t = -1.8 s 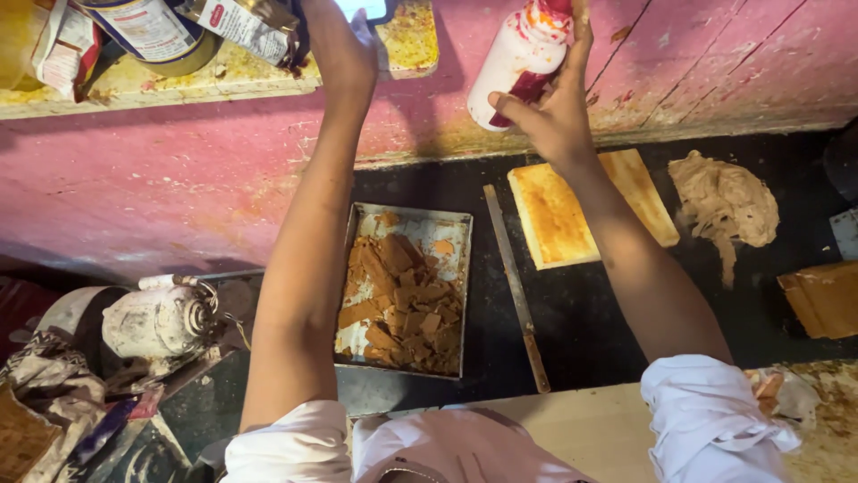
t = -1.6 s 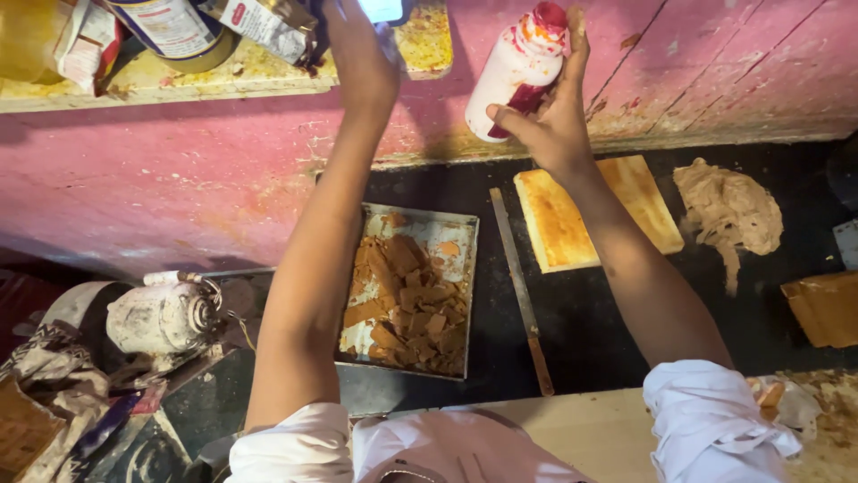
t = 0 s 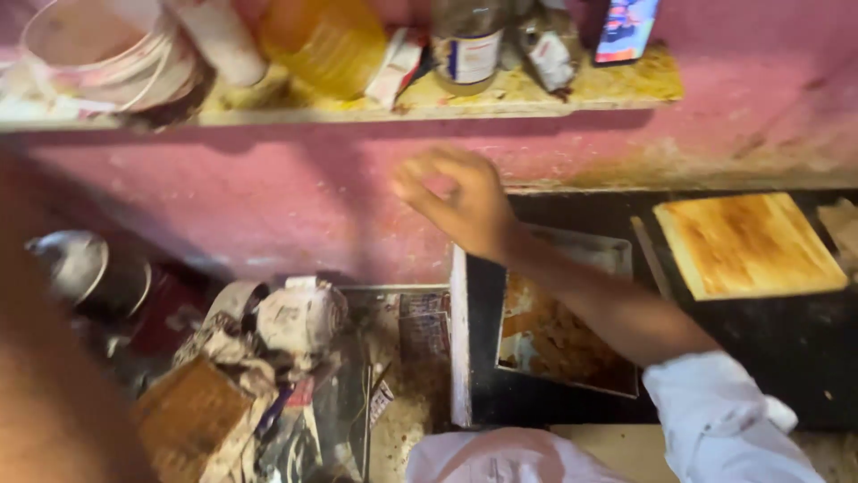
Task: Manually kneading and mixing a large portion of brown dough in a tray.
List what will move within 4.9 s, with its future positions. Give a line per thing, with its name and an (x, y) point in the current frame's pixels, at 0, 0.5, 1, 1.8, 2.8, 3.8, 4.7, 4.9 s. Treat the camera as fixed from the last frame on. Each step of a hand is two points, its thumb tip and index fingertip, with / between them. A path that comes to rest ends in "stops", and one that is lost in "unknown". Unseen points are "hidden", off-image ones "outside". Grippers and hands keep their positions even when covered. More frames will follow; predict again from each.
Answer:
right hand: (397, 200)/(411, 176) (591, 306)/(602, 268) (631, 90)/(648, 16) (637, 37)/outside (661, 133)/(694, 87) (572, 309)/(571, 270) (587, 306)/(579, 289) (589, 296)/(581, 282)

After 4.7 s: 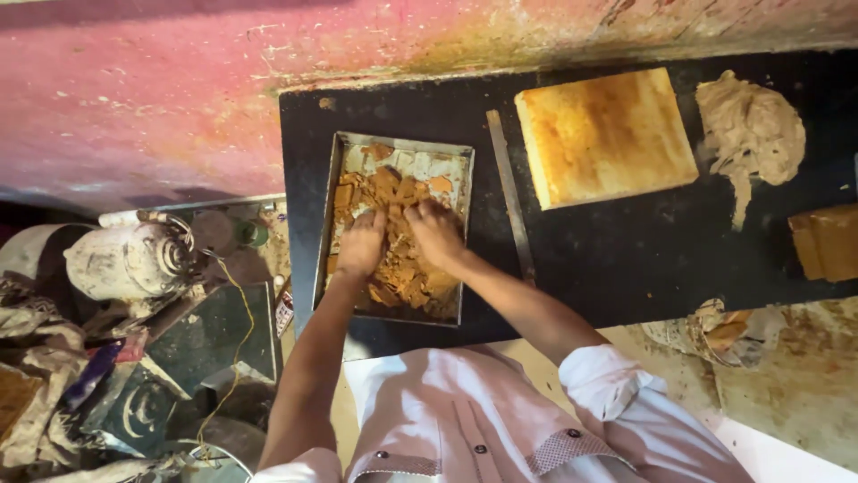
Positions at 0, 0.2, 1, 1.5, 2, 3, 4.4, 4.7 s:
crumbly brown dough: (398, 244) (396, 244) (402, 246) (404, 241) (404, 220) (411, 219) (405, 234) (404, 240)
left hand: (379, 233)/(378, 209) (383, 211)/(372, 202) (383, 212)/(375, 216) (400, 221)/(393, 201) (395, 181)/(404, 175) (359, 180)/(397, 166) (369, 185)/(387, 174) (405, 202)/(385, 178)
right hand: (420, 223)/(408, 206) (415, 215)/(413, 197) (416, 227)/(416, 216) (417, 229)/(411, 201) (410, 185)/(421, 185) (391, 195)/(377, 181) (404, 194)/(401, 172) (382, 189)/(398, 185)

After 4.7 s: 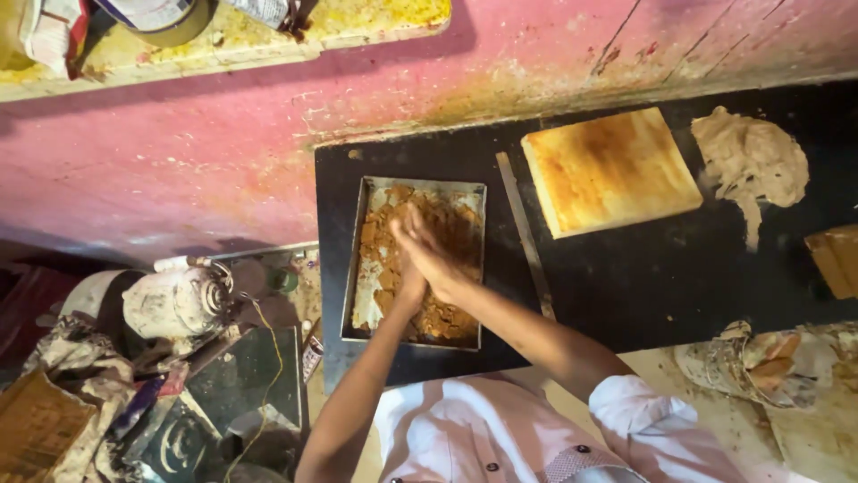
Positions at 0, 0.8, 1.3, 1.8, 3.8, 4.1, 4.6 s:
crumbly brown dough: (426, 268) (416, 253) stops
left hand: (426, 231)/(406, 211) (407, 278)/(401, 262) (404, 274)/(397, 259) stops
right hand: (405, 219)/(419, 216) (363, 37)/outside (369, 52)/outside (372, 49)/outside unknown

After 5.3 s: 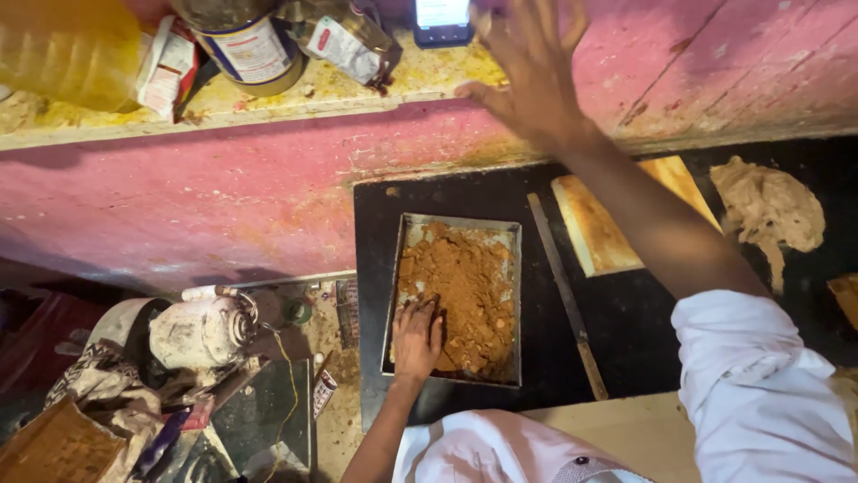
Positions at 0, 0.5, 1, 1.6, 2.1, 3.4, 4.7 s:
crumbly brown dough: (460, 298) (460, 298) (483, 272) (483, 254) (488, 280) (477, 278) (477, 279)
left hand: (438, 318)/(431, 302) (462, 342)/(426, 287) (463, 301)/(469, 275) (469, 314)/(468, 281) (472, 272)/(467, 242) (464, 271)/(456, 256) (437, 264)/(464, 264)
right hand: (463, 91)/(477, 15) (450, 251)/(446, 205) (502, 298)/(491, 269) (491, 305)/(486, 282) (484, 253)/(485, 234) (467, 266)/(473, 252) (469, 267)/(458, 270)

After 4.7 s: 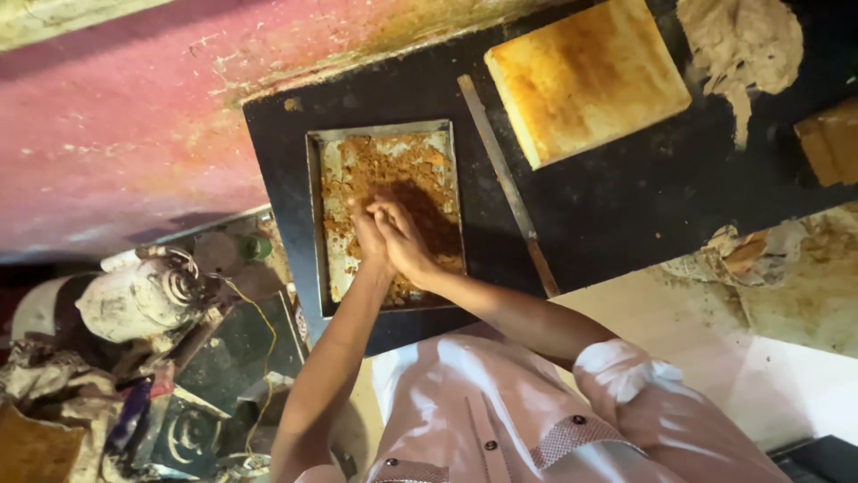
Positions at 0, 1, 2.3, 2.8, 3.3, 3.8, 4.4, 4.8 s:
crumbly brown dough: (391, 212) (386, 215) (394, 234) (391, 233) (386, 232) (385, 223) (381, 227) (374, 224)
left hand: (348, 199)/(384, 190) (337, 198)/(367, 189) (378, 177)/(373, 158) (371, 203)/(372, 211) (371, 190)/(381, 197) (355, 189)/(387, 177) (349, 208)/(370, 215) (332, 194)/(348, 169)
right hand: (377, 202)/(371, 203) (361, 210)/(346, 189) (369, 171)/(365, 153) (392, 182)/(401, 194) (378, 184)/(378, 182) (375, 190)/(367, 178) (357, 199)/(341, 183) (351, 198)/(330, 177)

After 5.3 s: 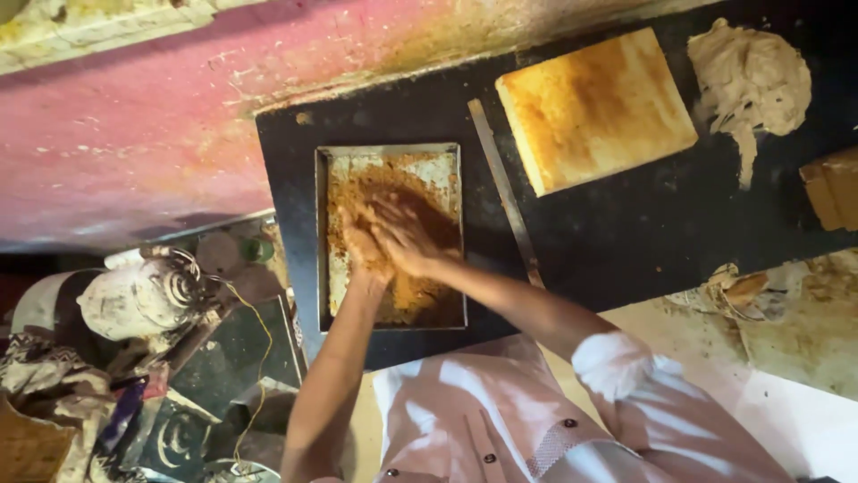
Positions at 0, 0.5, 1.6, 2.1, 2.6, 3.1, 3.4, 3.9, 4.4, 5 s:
left hand: (348, 202)/(342, 193) (389, 280)/(350, 251) (391, 273)/(389, 244) (387, 244)/(382, 231) (352, 223)/(388, 210) (353, 228)/(390, 213) (353, 218)/(374, 204) (360, 208)/(389, 196) (332, 210)/(362, 190) (386, 206)/(364, 187)
right hand: (369, 225)/(358, 200) (427, 295)/(428, 235) (425, 279)/(413, 254) (419, 221)/(425, 209) (388, 241)/(392, 221) (387, 219)/(383, 231) (380, 222)/(364, 212) (383, 213)/(374, 187) (369, 232)/(355, 215) (380, 199)/(379, 179)

